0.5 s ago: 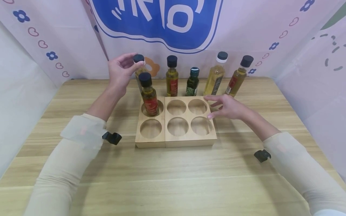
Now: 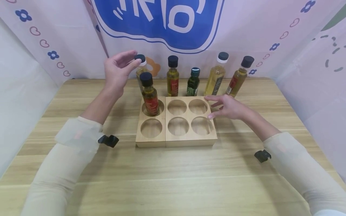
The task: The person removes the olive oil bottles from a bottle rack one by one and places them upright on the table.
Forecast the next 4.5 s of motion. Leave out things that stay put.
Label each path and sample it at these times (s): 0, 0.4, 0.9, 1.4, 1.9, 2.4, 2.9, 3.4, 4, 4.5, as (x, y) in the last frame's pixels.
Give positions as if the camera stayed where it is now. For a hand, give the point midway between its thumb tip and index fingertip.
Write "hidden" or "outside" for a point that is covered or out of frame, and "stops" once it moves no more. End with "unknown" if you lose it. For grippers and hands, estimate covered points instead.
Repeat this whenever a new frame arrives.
left hand: (134, 56) (127, 54) (137, 62) (143, 73) (145, 77) (146, 78) (147, 78) (147, 77) stops

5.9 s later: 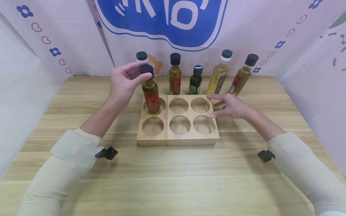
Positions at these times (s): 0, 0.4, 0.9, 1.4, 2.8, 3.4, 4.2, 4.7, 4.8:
red-label olive oil bottle with black cap: (151, 93) (150, 92) (150, 91) (149, 90) (140, 85) (130, 83) (126, 82) stops
left hand: (145, 68) (143, 65) (143, 63) (142, 62) (130, 54) (119, 51) (115, 54) stops

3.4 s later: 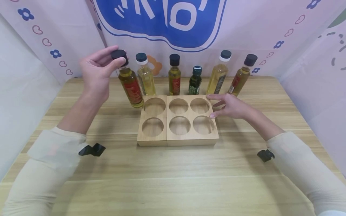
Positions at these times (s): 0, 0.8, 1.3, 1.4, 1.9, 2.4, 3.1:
red-label olive oil bottle with black cap: (130, 83) (125, 83) (125, 83) (125, 83) (123, 83) stops
left hand: (118, 52) (115, 55) (114, 57) (114, 56) (111, 57) (110, 57) (110, 60)

